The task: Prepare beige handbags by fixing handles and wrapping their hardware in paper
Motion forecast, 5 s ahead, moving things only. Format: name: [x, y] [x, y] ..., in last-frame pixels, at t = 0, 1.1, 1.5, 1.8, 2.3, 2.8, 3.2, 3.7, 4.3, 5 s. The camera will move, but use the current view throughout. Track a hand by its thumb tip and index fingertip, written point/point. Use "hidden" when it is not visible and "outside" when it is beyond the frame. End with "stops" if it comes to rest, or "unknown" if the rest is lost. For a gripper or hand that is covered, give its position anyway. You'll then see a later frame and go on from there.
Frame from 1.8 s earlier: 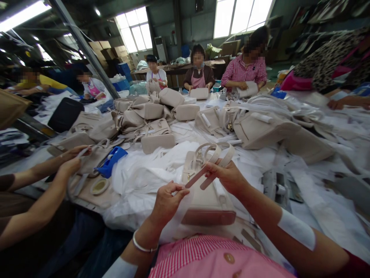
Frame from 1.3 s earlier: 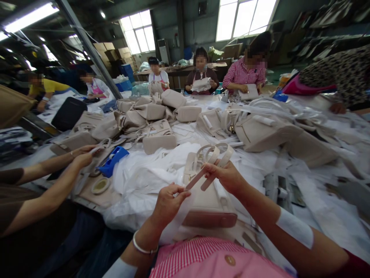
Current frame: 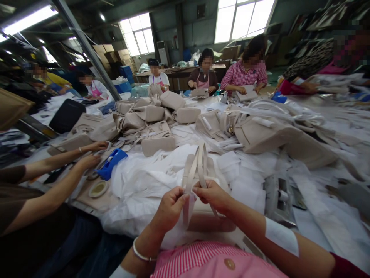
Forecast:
beige handbag with straps: [207, 200] [207, 199] [207, 198] [208, 197] [206, 198] [207, 201] [206, 201] [207, 201] [207, 197] [209, 193]
translucent white wrapping sleeve: [185, 216] [181, 213] [181, 215] [182, 218] [183, 216] [189, 218] [189, 208] [186, 211] [186, 205] [184, 205]
left hand: [188, 195]/[191, 199] [187, 194]/[191, 187] [191, 195]/[190, 202] [193, 196]/[191, 203] [194, 196]/[192, 205] [194, 201]/[197, 201] [188, 196]/[189, 194] [188, 192]/[190, 193] [187, 187]/[189, 190] [190, 179]/[191, 183]
right hand: [193, 189]/[197, 194] [194, 191]/[200, 196] [211, 169]/[206, 180] [213, 169]/[206, 170] [194, 186]/[188, 186] [196, 168]/[191, 172] [198, 165]/[193, 166] [196, 175]/[186, 177] [195, 163]/[189, 168] [193, 161]/[191, 162]

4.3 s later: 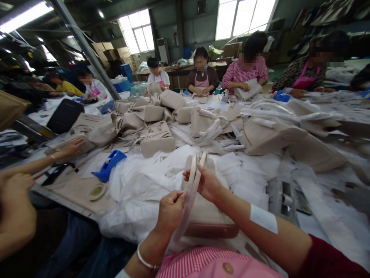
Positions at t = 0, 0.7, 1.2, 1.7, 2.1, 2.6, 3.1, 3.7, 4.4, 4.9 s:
beige handbag with straps: [208, 205] [210, 199] [211, 198] [211, 197] [210, 196] [210, 195] [209, 195] [208, 196] stops
translucent white wrapping sleeve: [185, 213] [184, 213] [186, 211] [188, 208] [188, 205] [189, 203] [190, 201] [191, 199] stops
left hand: [187, 194]/[189, 197] [190, 185]/[191, 189] [192, 180]/[193, 184] [195, 176]/[195, 182] [196, 176]/[196, 180] [197, 173]/[197, 179] [196, 171]/[196, 176] [195, 172]/[195, 169] [195, 173]/[195, 174] [195, 172]/[195, 174]
right hand: [195, 168]/[189, 173] [193, 165]/[191, 166] [196, 165]/[193, 167] [199, 167]/[195, 171] [199, 170]/[196, 175] [197, 172]/[196, 173] [200, 172]/[200, 175] [205, 176]/[205, 177] [206, 175]/[206, 177] [206, 176]/[207, 174]

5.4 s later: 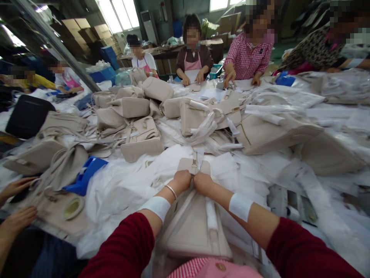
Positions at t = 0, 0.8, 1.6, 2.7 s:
left hand: [190, 183]/[189, 180] [180, 194]/[176, 194] [177, 197]/[174, 195] [181, 203]/[177, 204]
right hand: [198, 183]/[196, 184] [184, 186]/[187, 186] [186, 189]/[177, 183] [195, 172]/[188, 172]

